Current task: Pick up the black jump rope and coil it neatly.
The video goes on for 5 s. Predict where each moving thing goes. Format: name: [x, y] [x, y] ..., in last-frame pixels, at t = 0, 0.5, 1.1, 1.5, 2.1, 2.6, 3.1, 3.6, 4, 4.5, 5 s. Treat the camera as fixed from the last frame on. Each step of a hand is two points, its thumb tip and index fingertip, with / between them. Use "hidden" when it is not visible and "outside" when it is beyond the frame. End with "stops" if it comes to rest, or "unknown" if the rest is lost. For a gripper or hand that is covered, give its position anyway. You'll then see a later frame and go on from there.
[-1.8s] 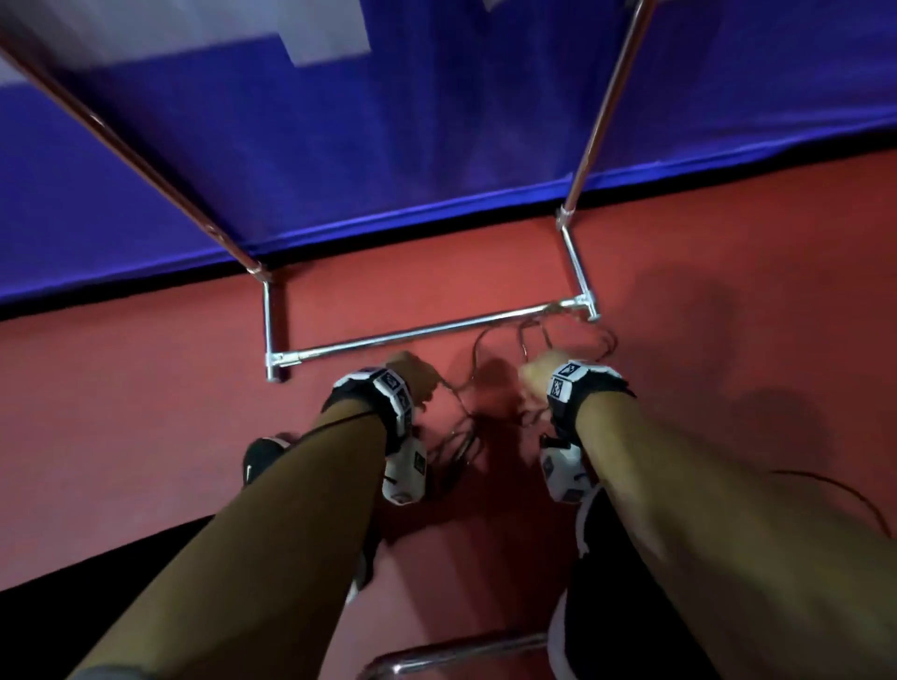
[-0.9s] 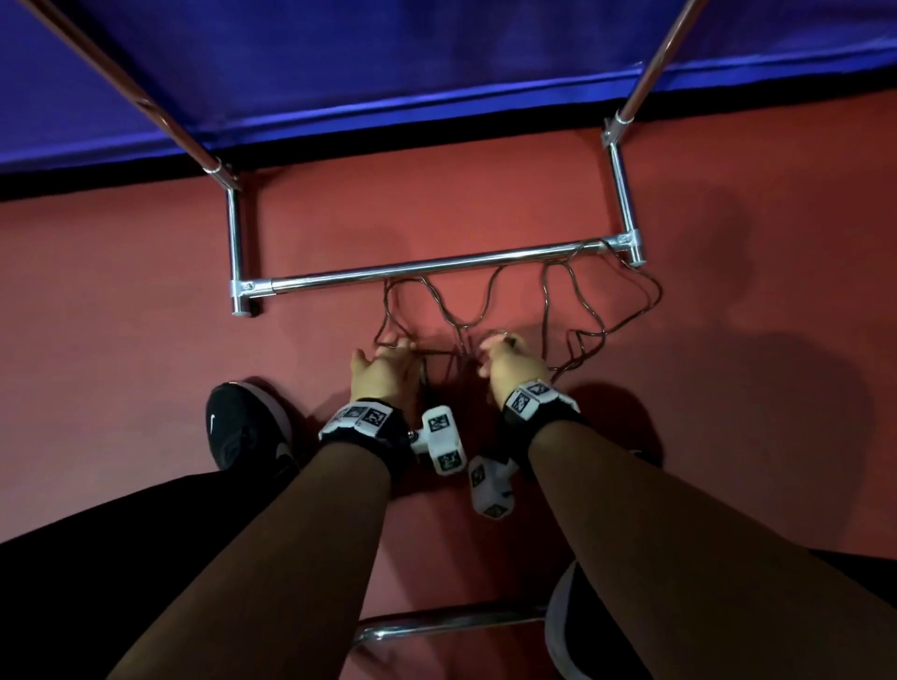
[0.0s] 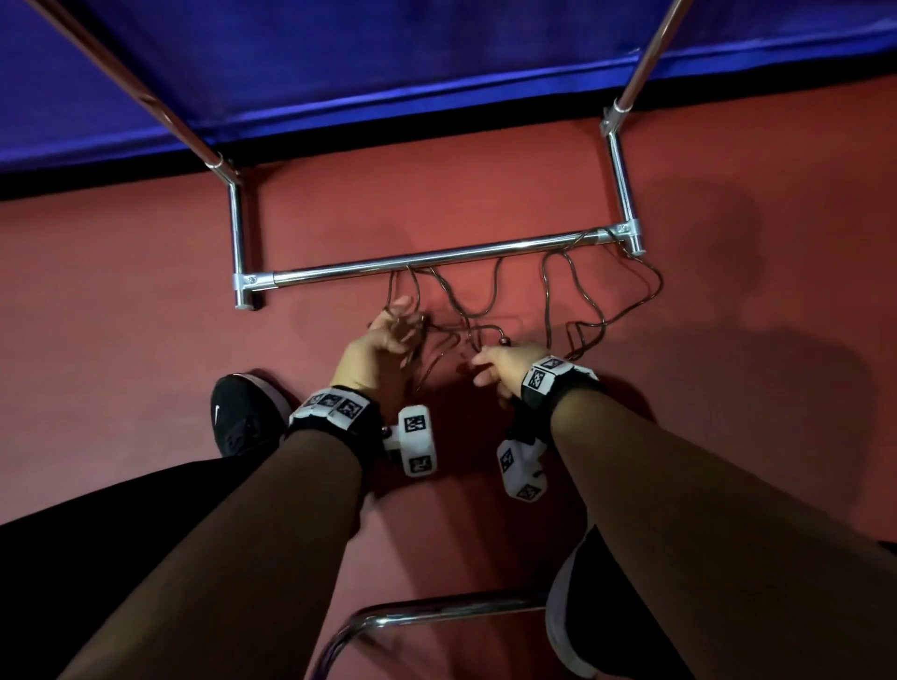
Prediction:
black jump rope: [469, 329] [469, 328] [453, 355] [456, 125] hidden hidden hidden hidden outside [506, 90] outside
left hand: [409, 354]/[421, 325] [410, 350]/[399, 334] [443, 349]/[429, 359] [458, 106]/[464, 140] unknown
right hand: [481, 353]/[476, 370] [528, 317]/[500, 328] [480, 328]/[480, 333] [462, 190]/[483, 139] unknown

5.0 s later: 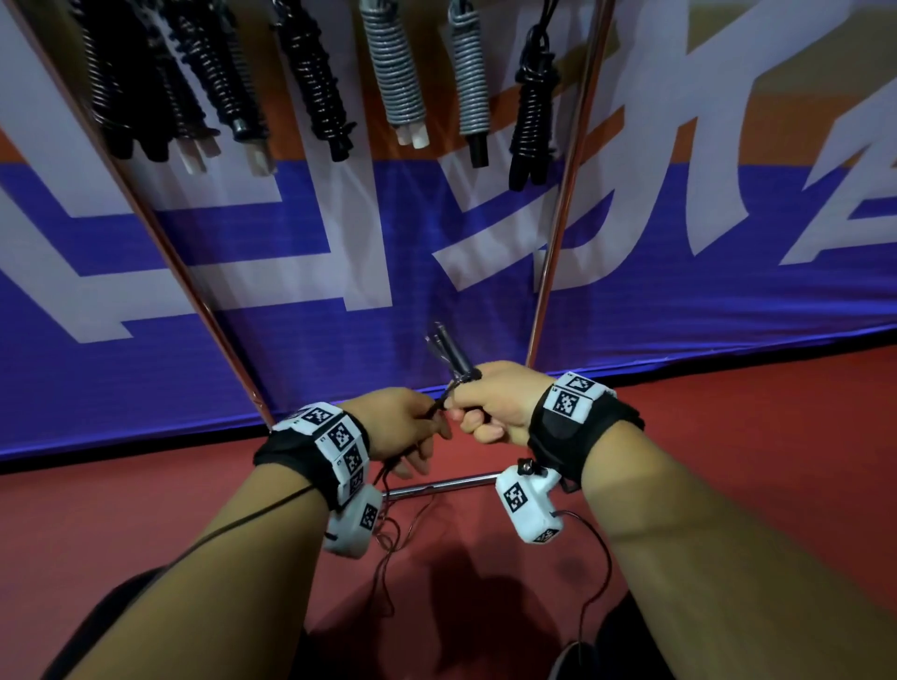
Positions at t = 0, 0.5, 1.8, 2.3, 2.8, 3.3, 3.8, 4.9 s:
black jump rope: [461, 369] [438, 384] [451, 370] [536, 292] [457, 349] [427, 445] [456, 377] [454, 306]
left hand: [436, 419]/[443, 436] [434, 434]/[433, 432] [447, 416]/[444, 438] [427, 455]/[398, 474] [441, 408]/[444, 412] [415, 419]/[423, 408] [431, 401]/[424, 411] [426, 380]/[410, 367]
right hand: [454, 405]/[456, 400] [433, 414]/[439, 411] [429, 396]/[446, 395] [513, 306]/[522, 313] [444, 367]/[456, 374] [448, 480]/[445, 472] [448, 405]/[450, 408] [450, 319]/[454, 332]

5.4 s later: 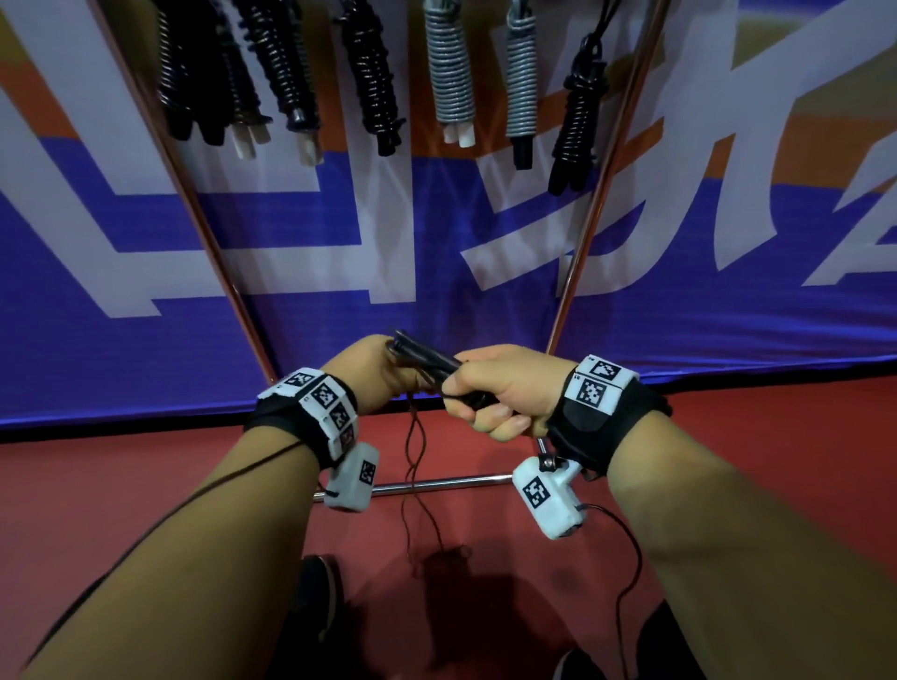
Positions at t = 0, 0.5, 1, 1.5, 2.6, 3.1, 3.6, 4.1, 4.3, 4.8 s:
black jump rope: [440, 369] [463, 405] [486, 331] [479, 330] [444, 431] [484, 369] [478, 339] [495, 342] [489, 347] [450, 403]
left hand: [433, 385]/[435, 384] [445, 391]/[457, 385] [467, 373]/[449, 378] [451, 355]/[461, 366] [430, 394]/[447, 389] [458, 411]/[455, 402] [459, 356]/[457, 350] [477, 411]/[478, 383] [466, 404]/[457, 405] [438, 394]/[445, 383]
right hand: [450, 387]/[461, 389] [476, 432]/[481, 440] [473, 356]/[482, 354] [472, 307]/[476, 333] [451, 454]/[459, 447] [484, 382]/[506, 374] [479, 314]/[482, 349] [489, 321]/[494, 343] [485, 326]/[491, 350] [454, 400]/[474, 418]

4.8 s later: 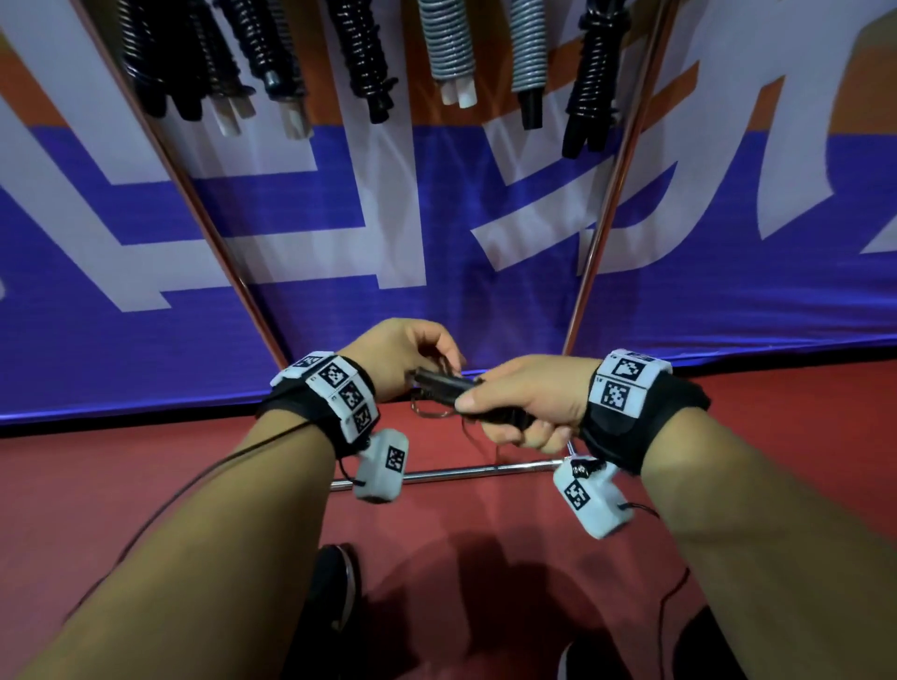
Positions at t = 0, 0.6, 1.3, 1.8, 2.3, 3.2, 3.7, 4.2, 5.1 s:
black jump rope: [457, 393] [487, 364] [505, 342] [514, 327] [490, 381] [491, 384] [490, 390] [479, 377] [495, 346]
left hand: [446, 384]/[452, 371] [468, 372]/[468, 369] [482, 371]/[469, 380] [482, 363]/[493, 364] [445, 366]/[463, 359] [461, 361]/[476, 333] [452, 359]/[468, 341] [461, 371]/[480, 357] [487, 368]/[461, 375]
right hand: [460, 390]/[482, 409] [482, 377]/[504, 406] [501, 315]/[499, 347] [509, 296]/[502, 316] [472, 355]/[480, 389] [481, 380]/[481, 387] [468, 372]/[460, 400] [484, 387]/[495, 401] [489, 314]/[491, 336]

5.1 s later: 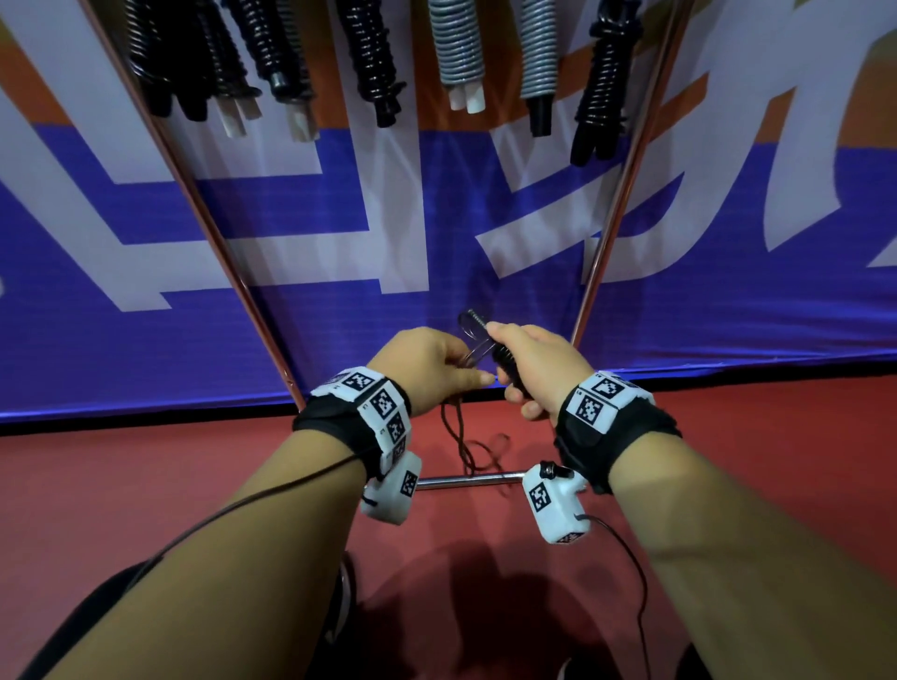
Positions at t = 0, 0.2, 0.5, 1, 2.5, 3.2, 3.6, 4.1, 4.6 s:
black jump rope: [499, 355] [505, 351] [507, 350] [509, 351] [491, 363] [511, 366] [500, 384] [501, 429] [504, 387]
left hand: [490, 377]/[463, 383] [489, 357]/[478, 382] [483, 337]/[492, 367] [490, 348]/[488, 365] [464, 408]/[449, 392] [496, 411]/[493, 414] [478, 403]/[460, 414] [470, 392]/[468, 386] [462, 405]/[469, 402]
right hand: [493, 322]/[495, 344] [500, 325]/[498, 343] [504, 325]/[503, 343] [498, 318]/[501, 346] [498, 348]/[501, 369] [496, 334]/[500, 361] [480, 350]/[482, 387] [478, 409]/[499, 431] [493, 363]/[496, 384]

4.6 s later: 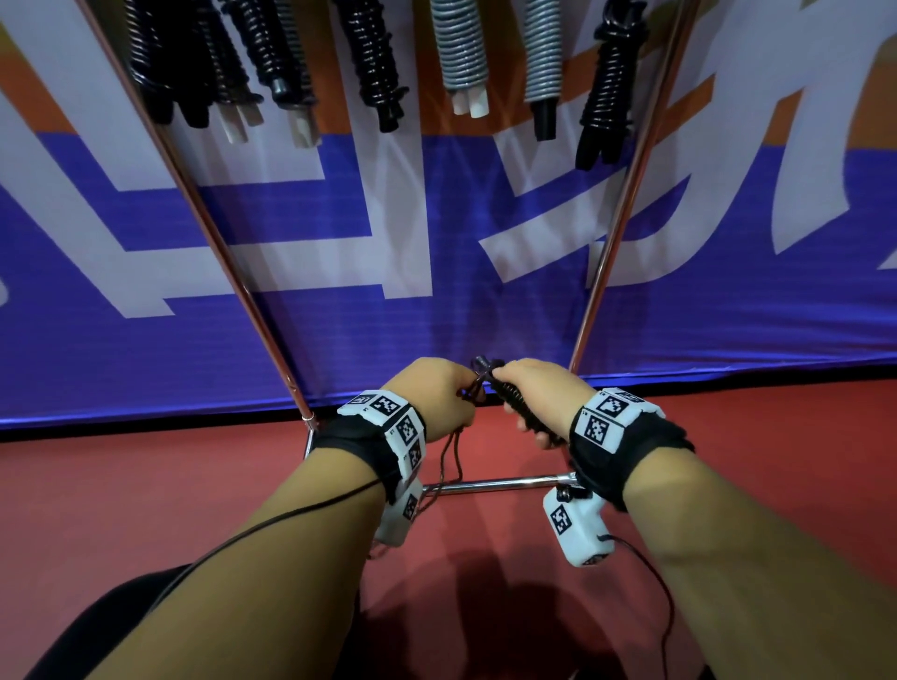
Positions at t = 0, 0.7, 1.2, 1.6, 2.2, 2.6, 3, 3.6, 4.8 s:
black jump rope: [509, 394] [502, 387] [513, 382] [517, 378] [515, 389] [507, 458] [524, 407] [539, 372] [533, 407]
left hand: [466, 412]/[473, 410] [484, 425]/[479, 413] [486, 425]/[478, 414] [478, 419]/[476, 412] [478, 415]/[465, 419] [463, 407]/[475, 404] [471, 405]/[484, 381] [477, 333]/[490, 361] [501, 383]/[509, 368]
right hand: [497, 370]/[501, 391] [476, 351]/[491, 383] [493, 335]/[497, 380] [499, 326]/[502, 371] [492, 337]/[494, 382] [461, 428]/[489, 467] [510, 364]/[507, 387] [525, 316]/[512, 360] [503, 371]/[504, 393]

